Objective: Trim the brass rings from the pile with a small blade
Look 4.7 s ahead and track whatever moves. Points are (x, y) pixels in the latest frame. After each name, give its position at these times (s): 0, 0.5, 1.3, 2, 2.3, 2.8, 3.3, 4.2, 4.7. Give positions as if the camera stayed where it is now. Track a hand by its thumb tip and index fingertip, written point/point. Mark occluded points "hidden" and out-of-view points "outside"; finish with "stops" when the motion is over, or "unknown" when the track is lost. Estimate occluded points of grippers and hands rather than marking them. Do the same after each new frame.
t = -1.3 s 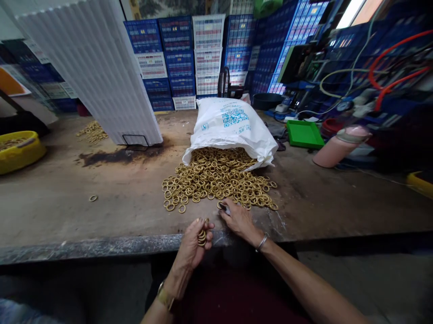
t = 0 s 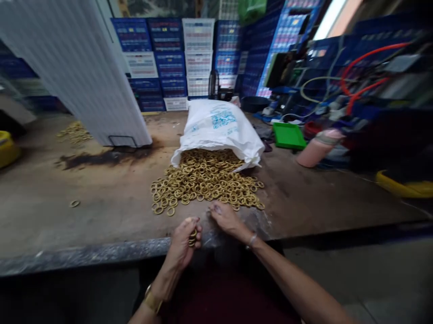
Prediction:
small blade: (210, 210) (215, 209) (217, 207) (210, 216) (206, 225) (201, 211) (185, 198) (201, 207) (206, 209)
bunch of brass rings: (193, 238) (196, 236) (202, 231) (201, 235) (198, 236) (190, 241) (176, 243) (177, 234) (186, 235)
brass ring: (209, 214) (202, 219) (207, 218) (204, 221) (200, 225) (194, 225) (182, 232) hidden hidden
left hand: (197, 220)/(198, 220) (198, 219)/(200, 222) (204, 218)/(206, 223) (202, 222)/(203, 228) (198, 224)/(200, 231) (192, 229)/(194, 234) (178, 226)/(181, 230) (178, 221)/(179, 219) (191, 218)/(191, 218)
right hand: (213, 211)/(212, 213) (206, 216)/(209, 218) (210, 212)/(210, 217) (209, 220)/(209, 224) (207, 230)/(205, 233) (202, 213)/(199, 212) (187, 203)/(187, 199) (190, 216)/(195, 213) (197, 218)/(199, 216)

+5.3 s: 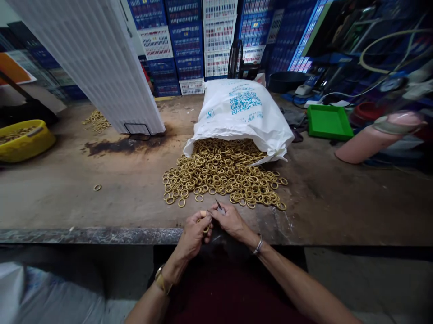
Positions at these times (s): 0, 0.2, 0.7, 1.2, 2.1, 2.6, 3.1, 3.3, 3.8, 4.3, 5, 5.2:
small blade: (220, 208) (226, 202) (218, 221) (217, 222) (218, 205) (200, 199) (217, 203) (223, 204) (222, 207) (219, 207) (213, 220) (212, 220)
bunch of brass rings: (206, 230) (205, 230) (207, 231) (206, 232) (203, 268) hidden hidden hidden hidden hidden hidden hidden
brass ring: (210, 213) (213, 214) (214, 219) (211, 221) (215, 254) hidden hidden hidden hidden hidden hidden hidden
brass ring: hidden hidden hidden hidden hidden hidden (207, 209) (211, 214) (210, 219) (209, 219) (205, 219) (205, 219)
left hand: (212, 215)/(211, 220) (212, 215)/(209, 220) (213, 217)/(210, 222) (212, 220)/(209, 225) (214, 257)/(211, 260) unknown
right hand: (210, 211)/(210, 214) (216, 206)/(215, 211) (222, 223)/(219, 227) (223, 225)/(219, 227) (220, 208)/(219, 206) (204, 203)/(201, 199) (211, 208)/(212, 210) (213, 212)/(217, 214) (212, 215)/(216, 217) (210, 212)/(212, 218) (214, 225)/(211, 228) (214, 225)/(211, 228)

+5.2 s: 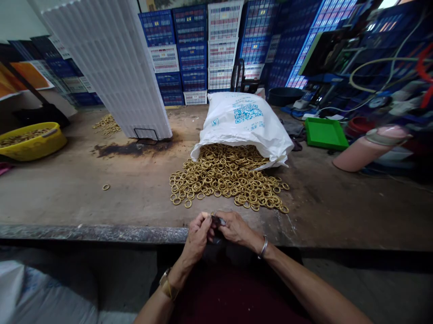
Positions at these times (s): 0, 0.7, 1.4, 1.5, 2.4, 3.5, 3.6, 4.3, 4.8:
small blade: (219, 221) (209, 202) (208, 204) (215, 201) (220, 212) (224, 209) (221, 215) (209, 208) (188, 199)
bunch of brass rings: hidden hidden (192, 227) (193, 226) (203, 231) (207, 230) (206, 230) (205, 234) (187, 236)
brass ring: hidden hidden (205, 207) (207, 209) (210, 218) (213, 216) (212, 215) (210, 217) (188, 226)
left hand: (211, 217)/(214, 224) (204, 218)/(206, 224) (191, 213)/(192, 222) (192, 214)/(193, 220) (207, 215)/(208, 221) (210, 215)/(212, 221) (210, 215)/(212, 220) (206, 220)/(209, 225) (187, 221)/(189, 218)
right hand: (220, 225)/(217, 228) (212, 206)/(209, 204) (208, 208)/(207, 207) (211, 206)/(210, 203) (214, 215)/(215, 217) (218, 214)/(217, 217) (218, 218)/(216, 221) (213, 213)/(210, 211) (192, 204)/(192, 200)

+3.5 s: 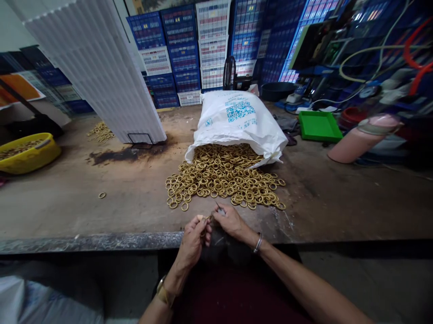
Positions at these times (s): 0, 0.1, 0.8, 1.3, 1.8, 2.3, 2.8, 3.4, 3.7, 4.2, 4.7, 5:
small blade: (220, 210) (217, 216) (206, 210) (185, 202) (212, 207) (220, 210) (220, 209) (213, 221) (213, 221) (208, 222) (209, 223) (211, 207)
bunch of brass rings: (204, 233) (202, 233) (201, 237) (183, 240) (195, 234) (199, 235) (204, 236) hidden hidden hidden hidden (198, 238)
brass ring: (209, 218) (208, 217) (205, 220) (184, 231) hidden hidden hidden hidden hidden hidden hidden hidden
brass ring: hidden hidden hidden hidden (209, 213) (210, 220) (210, 218) (206, 220) (206, 221) (201, 222) stops
left hand: (205, 218)/(209, 223) (205, 217)/(208, 222) (201, 223)/(205, 228) (183, 225)/(185, 222) (197, 217)/(200, 220) (210, 218)/(212, 224) (208, 217)/(211, 222) (205, 218)/(207, 225) (204, 219)/(206, 226) (200, 221)/(202, 227) (200, 222)/(202, 231) (199, 222)/(202, 231)
right hand: (214, 216)/(213, 218) (215, 220)/(213, 223) (210, 215)/(207, 213) (188, 206)/(189, 203) (212, 212)/(209, 212) (213, 214)/(214, 219) (213, 215)/(213, 218) (217, 226)/(214, 229) (216, 224)/(213, 226) (212, 227)/(208, 229) (211, 227)/(208, 230) (215, 211)/(213, 209)

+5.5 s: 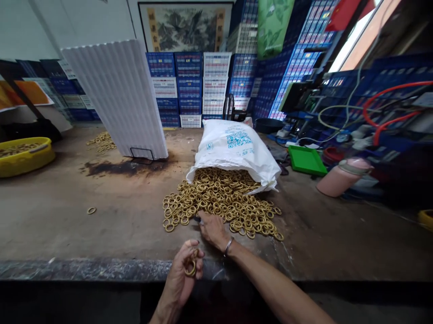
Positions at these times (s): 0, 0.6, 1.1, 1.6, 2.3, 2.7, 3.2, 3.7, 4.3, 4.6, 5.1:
small blade: (197, 219) (224, 233) (217, 234) (216, 244) (211, 229) (202, 216) (211, 222) (218, 229) (218, 233) (216, 236) (212, 248)
bunch of brass rings: (191, 266) hidden hidden (202, 267) (203, 267) (195, 267) (193, 264) (196, 252) (198, 254) (198, 256) (196, 260)
brass ring: hidden (209, 240) (209, 245) (208, 244) (209, 247) (201, 252) hidden hidden hidden hidden hidden
left hand: (193, 247)/(196, 245) (205, 243)/(205, 241) (209, 246)/(210, 253) (205, 244)/(206, 251) (206, 249)/(207, 257) (201, 248)/(199, 255) (198, 246)/(196, 250) (208, 244)/(207, 240) (210, 249)/(210, 247) (209, 247)/(210, 253) (205, 244)/(206, 250)
right hand: (203, 224)/(200, 221) (214, 240)/(214, 241) (209, 239)/(212, 245) (216, 250)/(213, 253) (214, 234)/(211, 230) (203, 220)/(205, 216) (209, 225)/(207, 226) (208, 240)/(210, 238) (208, 238)/(210, 242) (207, 241)/(209, 246) (213, 253)/(209, 256)

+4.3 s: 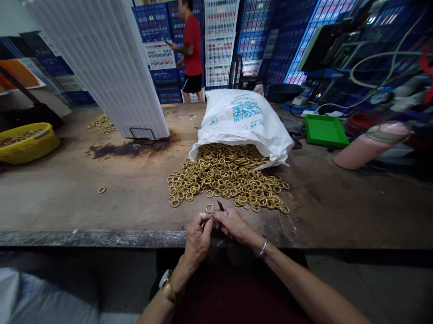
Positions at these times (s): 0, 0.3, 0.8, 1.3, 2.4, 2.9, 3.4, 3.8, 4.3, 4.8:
small blade: (221, 208) (219, 210) (216, 221) (217, 206) (221, 203) (220, 204) (213, 218) (211, 197) (208, 199) (212, 200)
bunch of brass rings: (202, 226) (202, 228) (200, 232) (199, 235) (203, 226) (202, 229) (201, 232) stops
brass ring: (213, 219) (211, 220) (209, 220) (204, 222) hidden hidden hidden hidden hidden hidden
brass ring: (209, 209) (209, 209) (209, 209) (209, 209) (213, 217) (208, 214) (207, 216) (205, 219) hidden hidden
brass ring: (210, 193) (210, 193) (210, 193) (210, 193) (210, 193) (210, 193) (210, 193) (209, 196) (209, 200) (208, 203)
left hand: (213, 222)/(214, 220) (212, 220)/(214, 225) (209, 218)/(210, 222) (203, 219)/(204, 225) (213, 220)/(215, 217) (207, 215)/(209, 220) (206, 214)/(207, 219) (202, 216)/(204, 222) (199, 217)/(201, 218) (199, 214)/(200, 221)
right hand: (212, 212)/(214, 216) (211, 214)/(214, 219) (217, 225)/(213, 227) (217, 210)/(215, 206) (211, 209)/(214, 212) (211, 209)/(212, 212) (215, 222)/(212, 223) (212, 200)/(212, 197) (211, 202)/(208, 199) (211, 204)/(213, 201)

